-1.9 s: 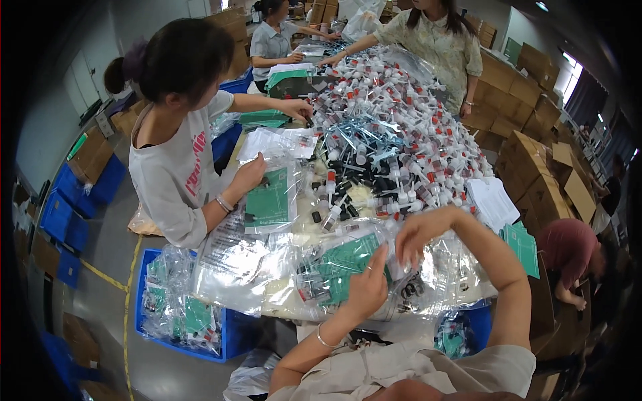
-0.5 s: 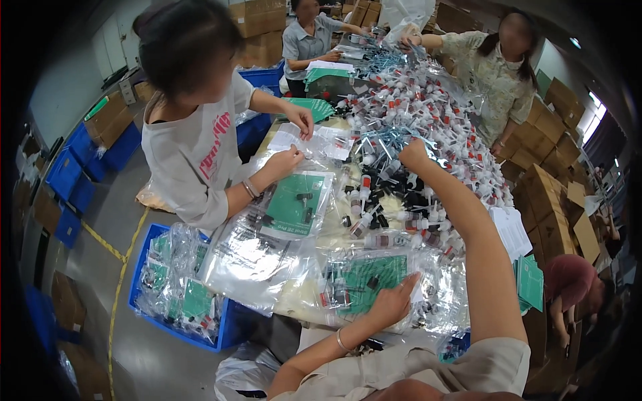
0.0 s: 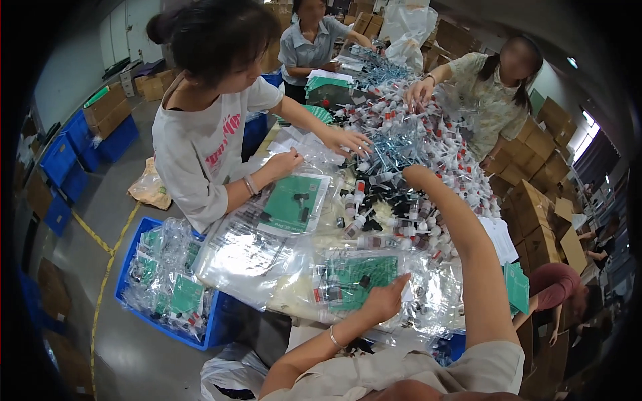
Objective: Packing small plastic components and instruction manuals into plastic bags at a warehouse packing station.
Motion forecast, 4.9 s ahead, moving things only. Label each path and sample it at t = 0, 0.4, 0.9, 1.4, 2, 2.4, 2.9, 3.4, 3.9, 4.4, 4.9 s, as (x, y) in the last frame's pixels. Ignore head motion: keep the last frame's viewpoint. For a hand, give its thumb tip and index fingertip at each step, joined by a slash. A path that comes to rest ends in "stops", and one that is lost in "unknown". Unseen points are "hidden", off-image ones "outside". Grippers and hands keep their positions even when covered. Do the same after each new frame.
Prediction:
clear plastic bag with manual and parts: (361, 281) (361, 280) (360, 279) (358, 274) (368, 231) (468, 292) (476, 400) (440, 395) (440, 395) hidden hidden
clear printed plastic bag: hidden hidden hidden hidden hidden hidden (411, 315) (411, 315) (393, 298) (387, 292) (398, 290)
small metal tool and black parts: (403, 178) (397, 190) (373, 218) (409, 264) hidden hidden hidden hidden hidden hidden hidden
left hand: (397, 296)/(407, 273) (396, 294)/(407, 273) (395, 294)/(406, 274) (401, 270)/(405, 240) (382, 197)/(403, 157) (564, 258)/(569, 214) (492, 316)/(498, 315) (419, 297)/(422, 288) (418, 312)/(418, 308) (419, 318)/(416, 313) (404, 311)/(405, 303)
right hand: (410, 185)/(409, 181) (398, 193)/(396, 189) (380, 225)/(379, 218) (410, 266)/(407, 270) (444, 256)/(438, 243) (552, 299)/(553, 294) (510, 381)/(510, 376) outside (433, 352)/(432, 343) (423, 319)/(420, 324) (408, 307)/(406, 314)

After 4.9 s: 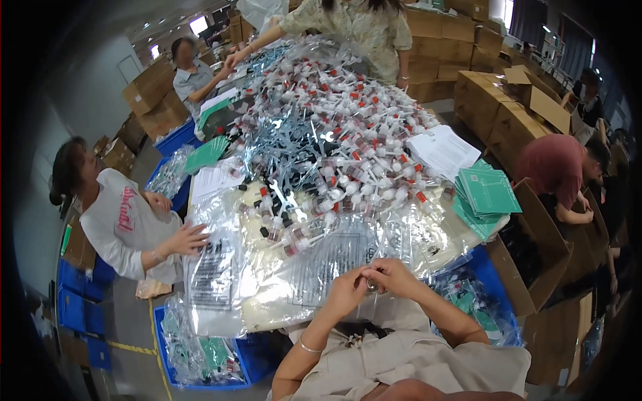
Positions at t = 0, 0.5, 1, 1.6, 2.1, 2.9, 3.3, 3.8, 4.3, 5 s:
clear printed plastic bag: (346, 266) (331, 270) (339, 268) (361, 261) (371, 264) (375, 271) (402, 266) (406, 263) (404, 262) (392, 269)
green instruction manual: (490, 190) (490, 190) (490, 190) (490, 190) (486, 189) (436, 186) (363, 267) (365, 270) (365, 268) (354, 254)
white printed sheet: hidden hidden hidden hidden hidden hidden (447, 147) (441, 154) (442, 153) (456, 132)
bunch of white printed sheets: (442, 151) (442, 151) (442, 151) (442, 151) (442, 151) (442, 151) (442, 151) (442, 156) (443, 155) (457, 133)
left hand: (366, 281)/(365, 272) (354, 269)/(352, 267) (336, 270)/(343, 246) (326, 271)/(346, 244) (337, 270)/(358, 245) (354, 252)/(364, 251) (353, 252)/(358, 254) (353, 257)/(358, 258) (353, 255)/(358, 258) (343, 241)/(349, 239)
right hand: (366, 276)/(370, 282) (369, 279)/(376, 288) (396, 268)/(400, 277) (402, 277)/(397, 263) (490, 218)/(487, 205) (456, 222)/(455, 220) (427, 200)/(423, 187) (472, 155)/(481, 154) (477, 141)/(480, 141) (476, 108)/(476, 115)

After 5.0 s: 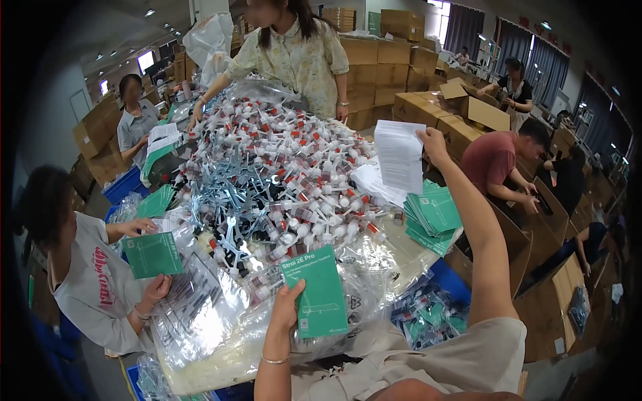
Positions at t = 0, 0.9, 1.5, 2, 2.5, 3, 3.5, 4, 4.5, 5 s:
clear printed plastic bag: (356, 301) (356, 300) (350, 322) (343, 329) (342, 329) (341, 323) (350, 306) (340, 308) (331, 320) (326, 321)
green instruction manual: (316, 293) (314, 301) (329, 300) (329, 300) (325, 295) (321, 288) (305, 286) (285, 291) (276, 281) (281, 267)
white printed sheet: (399, 157) (317, 248) (312, 273) (306, 279) (304, 271) (295, 268) (292, 237) (286, 251) (281, 238) (301, 239)
bunch of white printed sheets: (399, 157) (319, 246) (316, 266) (311, 272) (310, 261) (304, 253) (368, 145) (387, 177) stops
left hand: (302, 282)/(308, 280) (303, 290)/(300, 279) (308, 289)/(308, 282) (311, 287)/(310, 279) (308, 284)/(307, 276) (302, 280)/(301, 276) (289, 280)/(287, 273) (279, 285)/(279, 276) (266, 280)/(265, 272) (261, 271)/(264, 264)
right hand: (417, 130)/(417, 137) (354, 240)/(333, 204) (350, 251)/(338, 242) (347, 261)/(325, 260) (346, 255)/(333, 256) (338, 247)/(327, 248) (405, 129)/(402, 124) (405, 157)/(406, 150) (311, 229)/(306, 222) (343, 276)/(324, 262)

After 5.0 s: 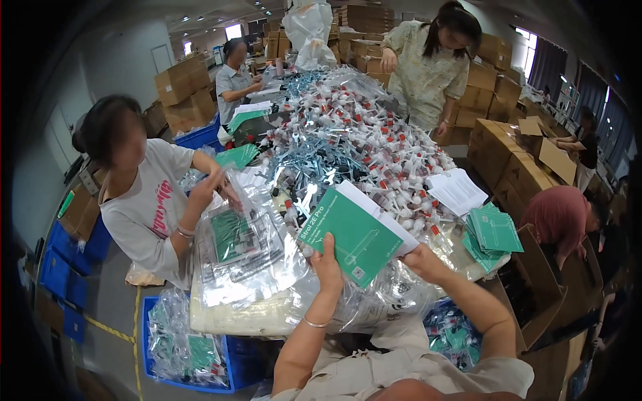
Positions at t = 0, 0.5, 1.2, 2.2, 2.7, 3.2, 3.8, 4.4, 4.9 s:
clear printed plastic bag: (371, 298) (373, 293) (355, 290) (360, 290) (352, 293) (355, 293) (355, 290) (347, 293) (346, 283)
green instruction manual: (350, 237) (420, 212) (424, 305) (348, 289) (335, 291) (334, 295) (336, 291) (327, 292) (327, 281)
white printed sheet: (379, 214) (442, 184) (430, 273) (365, 266) (344, 264) (344, 270) (363, 273) (348, 271) (325, 255)
small white bottle with red label: hidden hidden hidden hidden hidden (420, 222) (408, 240) hidden hidden
left hand: (330, 236)/(334, 232) (357, 271)/(361, 265) (378, 295)/(394, 261) (370, 313)/(394, 291) (347, 296)/(357, 269) (330, 296)/(349, 284) (336, 276)/(347, 254) (333, 289)/(342, 265) (340, 283)/(342, 259)
right hand: (403, 257)/(388, 243) (445, 209)/(442, 205) (453, 295)/(447, 289) (385, 302)/(378, 301) (404, 303)/(404, 292) (419, 237)/(418, 220) (403, 263)/(400, 242) (424, 270)/(426, 256) (437, 245)/(439, 232)

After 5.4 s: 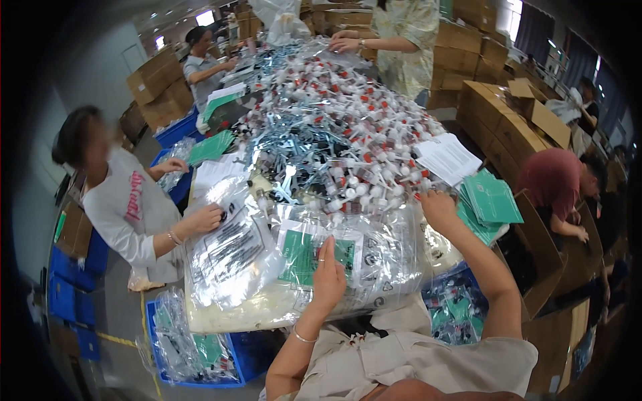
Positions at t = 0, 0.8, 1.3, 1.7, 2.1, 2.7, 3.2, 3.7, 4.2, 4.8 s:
clear printed plastic bag: (336, 257) (325, 258) (327, 258) (324, 262) (315, 270) (308, 280) (311, 271) (306, 265) (319, 261) (329, 262)
green instruction manual: (315, 259) (306, 260) (308, 260) (306, 264) (299, 272) (294, 279) (294, 271) (291, 264) (321, 277) (319, 270)
white printed sheet: (316, 230) (292, 230) (289, 232) (288, 236) (280, 245) (278, 253) (281, 240) (280, 233) (286, 240) (292, 247)
metal hex key and black knob: hidden (330, 128) (329, 146) (329, 132) (311, 172) (300, 218) (313, 189) (355, 252) hidden hidden
left hand: (336, 265)/(328, 238) (345, 269)/(338, 243) (344, 269)/(337, 244) (341, 273)/(334, 249) (338, 285)/(330, 260) (327, 299)/(323, 279) (330, 289)/(322, 266) (333, 247)/(330, 215) (298, 238)/(284, 206) (366, 257)/(367, 232)
right hand: (428, 207)/(425, 200) (335, 135)/(335, 129) (340, 164)/(340, 163) (336, 137)/(328, 129) (308, 177)/(304, 181) (299, 226)/(301, 208) (306, 199)/(304, 184) (349, 245)/(337, 247) (312, 253)/(310, 253) (341, 148)/(345, 140)

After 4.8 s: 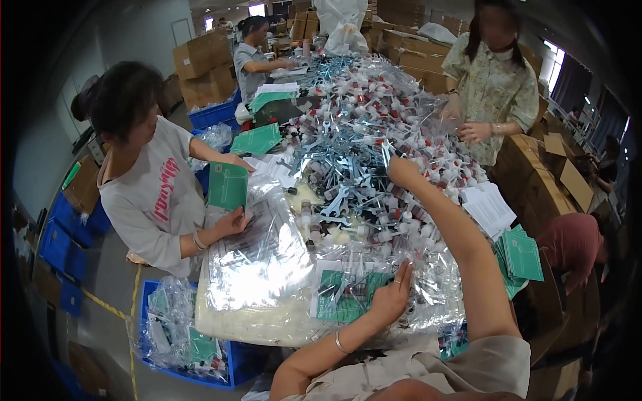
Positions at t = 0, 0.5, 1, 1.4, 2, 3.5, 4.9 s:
clear printed plastic bag: (361, 289) (362, 287) (362, 287) (362, 286) (359, 290) (367, 256) (454, 391)
green instruction manual: (349, 296) (351, 296) (351, 296) (352, 296) (343, 292) hidden (451, 395)
small metal wrench and black part: (387, 155) (404, 164) (393, 167) (390, 163) (405, 167) hidden hidden
left hand: (399, 290)/(406, 266) (398, 292)/(405, 266) (398, 292)/(404, 267) (399, 294)/(405, 266) (399, 284)/(404, 259) (359, 285)/(353, 262) (387, 312)/(388, 296)
right hand: (390, 174)/(394, 167) (398, 159)/(398, 159) (398, 170)/(391, 166) (391, 176)/(391, 173) (405, 165)/(408, 169) (404, 207)/(406, 198) (468, 389)/(465, 382)

